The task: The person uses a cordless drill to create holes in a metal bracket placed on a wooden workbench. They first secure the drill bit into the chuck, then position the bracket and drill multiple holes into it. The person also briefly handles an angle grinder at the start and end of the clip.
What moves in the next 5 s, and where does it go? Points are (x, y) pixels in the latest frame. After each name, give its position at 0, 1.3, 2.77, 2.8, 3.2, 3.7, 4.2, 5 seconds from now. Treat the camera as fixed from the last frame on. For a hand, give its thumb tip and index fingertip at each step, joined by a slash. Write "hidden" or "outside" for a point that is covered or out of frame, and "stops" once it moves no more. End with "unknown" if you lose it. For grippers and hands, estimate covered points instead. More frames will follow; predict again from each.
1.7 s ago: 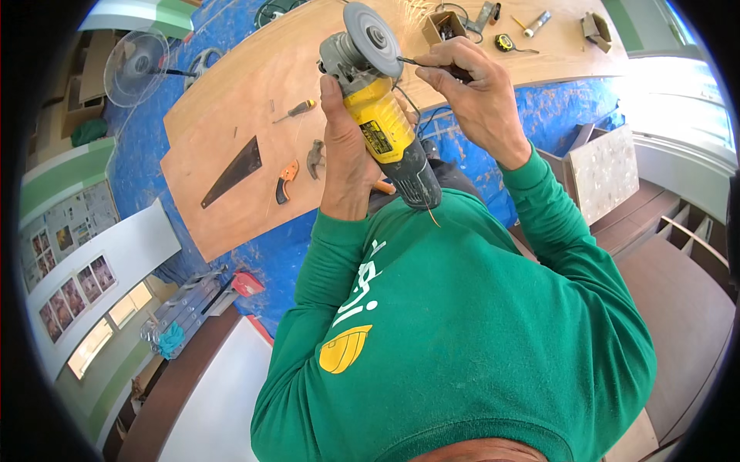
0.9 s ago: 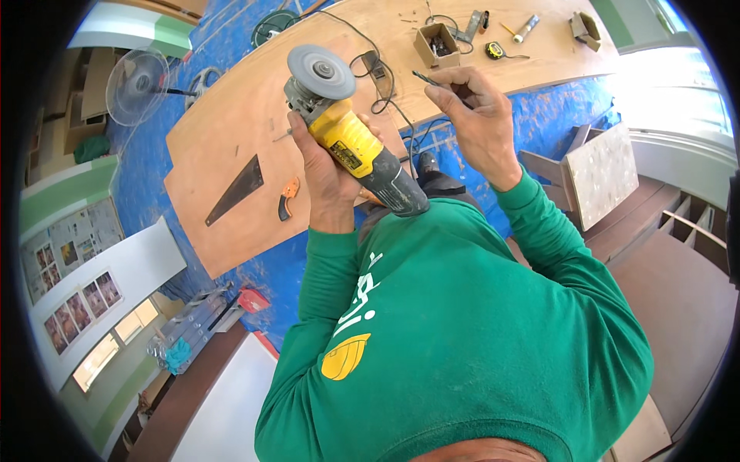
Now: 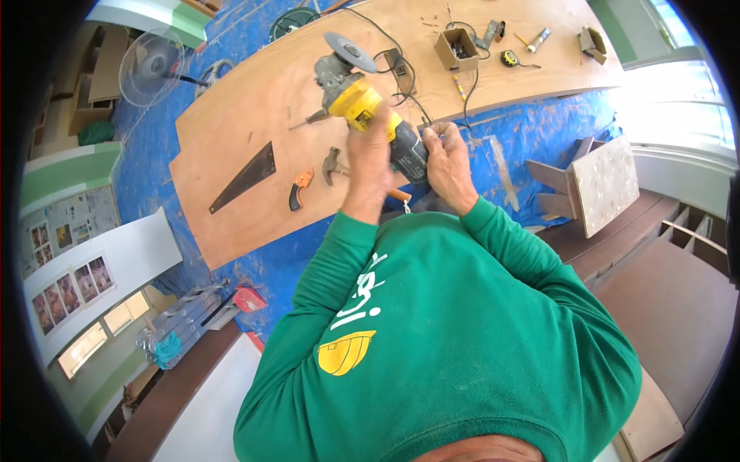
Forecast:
yellow and black angle grinder: (368, 110) (411, 31) (419, 45) stops
dark twist drill bit: hidden (502, 182) (477, 122) (474, 119) (421, 122) (381, 147) (387, 146) (336, 239)
left hand: (382, 101)/(393, 110) (413, 40)/(416, 47) (428, 69)/(419, 75) (426, 76)/(422, 80) (412, 123)/(420, 124) (378, 151)/(381, 151) (391, 148)/(386, 148) (336, 231)/(340, 229)
right hand: (427, 132)/(427, 135) (502, 176)/(499, 178) (482, 126)/(479, 128) (479, 123)/(475, 125) (426, 127)/(423, 128) (386, 160)/(378, 159) (396, 161)/(393, 160) (404, 162)/(404, 141)

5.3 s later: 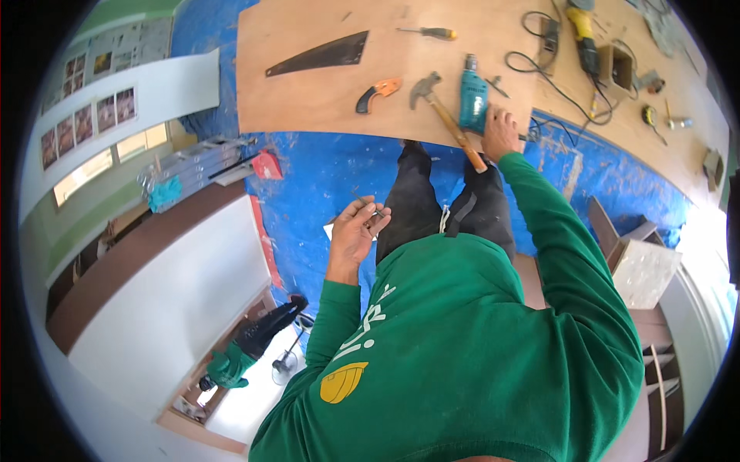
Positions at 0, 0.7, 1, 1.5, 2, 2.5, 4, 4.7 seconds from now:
dark twist drill bit: (375, 217) (313, 97) (308, 35) outside (250, 3) (198, 33) (195, 66) (208, 38)
teal electric drill: (473, 100) (458, 86) (453, 101) (464, 68) (281, 131) (280, 197) (289, 205) (281, 184)
metal chuck key: (496, 85) hidden hidden hidden hidden (425, 89) hidden (397, 105)
left hand: (369, 206)/(372, 200) (318, 99)/(326, 96) (310, 34)/(324, 31) outside (109, 69)/(150, 64) (197, 72)/(242, 86) (188, 137)/(257, 88) (199, 109)/(253, 81)
right hand: (490, 131)/(493, 107) (488, 133)/(489, 120) (492, 171)/(478, 126) (469, 147)/(461, 95) (408, 141)/(417, 74) (439, 85)/(428, 80) (388, 226)/(377, 198) (390, 99)/(378, 74)

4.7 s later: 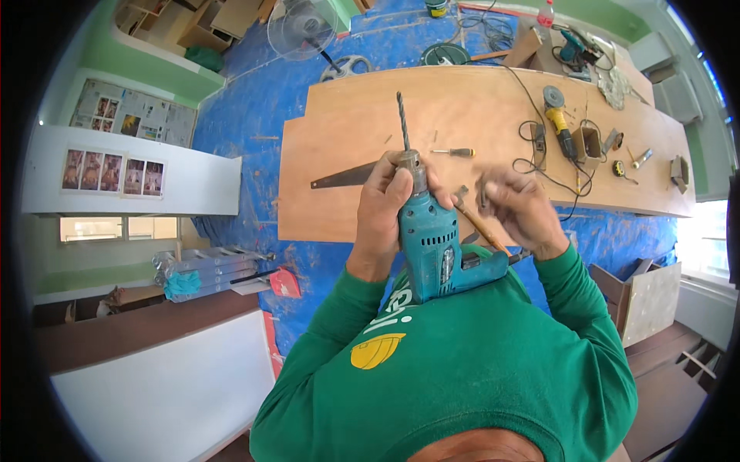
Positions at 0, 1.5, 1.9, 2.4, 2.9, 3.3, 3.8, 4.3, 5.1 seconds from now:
dark twist drill bit: (404, 121) (462, 123) (475, 120) (507, 124) (514, 132) (513, 133) (511, 135) (495, 135) (477, 135)
teal electric drill: (430, 240) (469, 239) (465, 239) (471, 249) (474, 253) (480, 254) (445, 289) (468, 259) (476, 246)
metal chuck key: (483, 196) (526, 159) (489, 188) (517, 180) (522, 191) (513, 184) (542, 204) (525, 193) (504, 180)
left hand: (387, 169)/(424, 162) (450, 149)/(481, 150) (458, 153)/(487, 150) (484, 161)/(515, 159) (493, 175)/(518, 169) (490, 177)/(508, 165) (514, 195)/(505, 181) (481, 169)/(489, 168) (451, 164)/(494, 180)
right hand: (492, 188)/(475, 175) (529, 165)/(521, 160) (506, 195)/(493, 180) (515, 190)/(517, 174) (543, 190)/(532, 188) (533, 190)/(519, 175) (510, 203)/(529, 174) (506, 170)/(509, 173) (504, 195)/(507, 175)

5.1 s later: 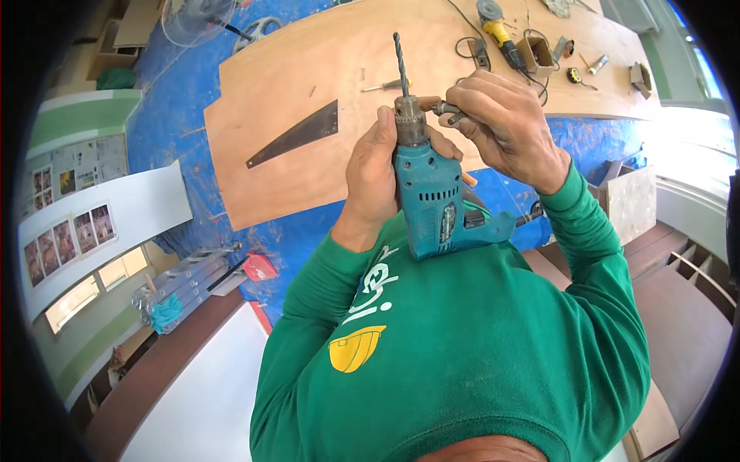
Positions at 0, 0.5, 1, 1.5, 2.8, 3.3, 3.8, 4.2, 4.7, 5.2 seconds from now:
dark twist drill bit: (401, 64) (411, 58) (422, 49) (436, 51) (424, 85) (414, 75) (435, 83) (402, 90) (421, 90) (437, 89)
teal electric drill: (431, 199) (438, 197) (441, 195) (445, 191) (436, 230) (441, 194) (449, 201) (440, 199) (450, 212) (460, 214)
metal chuck key: (449, 112) (449, 115) (459, 105) (470, 102) (467, 137) (439, 112) (453, 128) (477, 92) (454, 130) (468, 130)
left hand: (376, 107)/(435, 113) (383, 104)/(437, 116) (394, 99)/(444, 101) (409, 96)/(459, 107) (432, 127)/(446, 134) (419, 112)/(440, 122) (431, 120)/(454, 117) (389, 123)/(428, 124) (404, 129)/(450, 145) (419, 127)/(466, 139)
right hand: (452, 129)/(452, 105) (460, 133)/(451, 108) (458, 114)/(456, 93) (464, 112)/(465, 90) (436, 131)/(467, 126) (446, 131)/(449, 106) (465, 143)/(456, 122) (479, 111)/(474, 100) (459, 143)/(459, 127) (477, 140)/(475, 118)

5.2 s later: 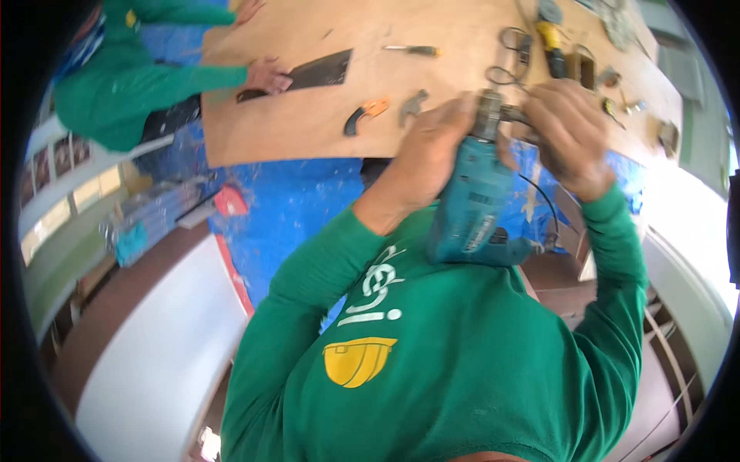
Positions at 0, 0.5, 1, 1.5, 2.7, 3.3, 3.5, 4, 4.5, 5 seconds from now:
dark twist drill bit: (490, 59) (510, 65) (533, 84) (463, 69) (411, 69) (483, 68) (484, 65) (452, 66) (365, 80) (353, 77)
teal electric drill: (474, 202) (474, 189) (482, 197) (459, 187) (428, 185) (471, 191) (475, 186) (466, 178) (405, 132) (374, 113)
metal chuck key: (513, 114) (518, 119) (547, 174) (490, 120) (529, 207) (535, 239) (533, 236) hidden hidden hidden
left hand: (458, 92)/(502, 123) (479, 94)/(514, 121) (528, 144)/(523, 131) (468, 97)/(480, 123) (405, 85)/(430, 109) (492, 91)/(495, 118) (495, 88)/(499, 117) (463, 82)/(471, 108) (382, 87)/(395, 94) (328, 58)/(322, 47)
right hand: (517, 128)/(526, 105) (513, 128)/(523, 98) (553, 149)/(562, 120) (500, 125)/(502, 101) (534, 209)/(532, 203) (534, 245)/(537, 236) (537, 249)/(541, 238) (532, 220)/(544, 181) (403, 163)/(414, 111) (368, 135)/(387, 102)

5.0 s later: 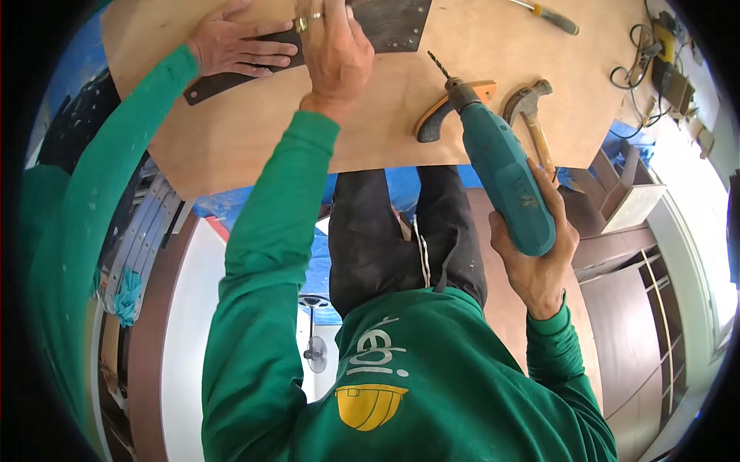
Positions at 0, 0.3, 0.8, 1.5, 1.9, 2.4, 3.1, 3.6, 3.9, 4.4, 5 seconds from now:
dark twist drill bit: (438, 65) (414, 58) (411, 56) (412, 55) (409, 51) (409, 50) (406, 48) (407, 51) (408, 51) (406, 49) (410, 55)
teal electric drill: (504, 173) (486, 155) (482, 153) (476, 153) (456, 150) (458, 145) (455, 135) (456, 134) (460, 133) (455, 129) (466, 138)
metal chuck key: hidden hidden hidden hidden hidden hidden (538, 118) (539, 110) (544, 107) (553, 95) (542, 115)
left hand: (356, 7)/outside outside outside (345, 2)/outside (350, 15)/outside (357, 21)/(354, 11) (319, 19)/(330, 4) (304, 24)/(314, 7) stops
right hand: (497, 220)/(530, 159) (481, 203)/(510, 138) (479, 202)/(509, 137) (473, 210)/(504, 140) (457, 217)/(483, 120) (459, 216)/(484, 108) (467, 207)/(471, 90) (472, 210)/(472, 83) (475, 211)/(476, 81) (475, 198)/(470, 81) (478, 211)/(484, 88)

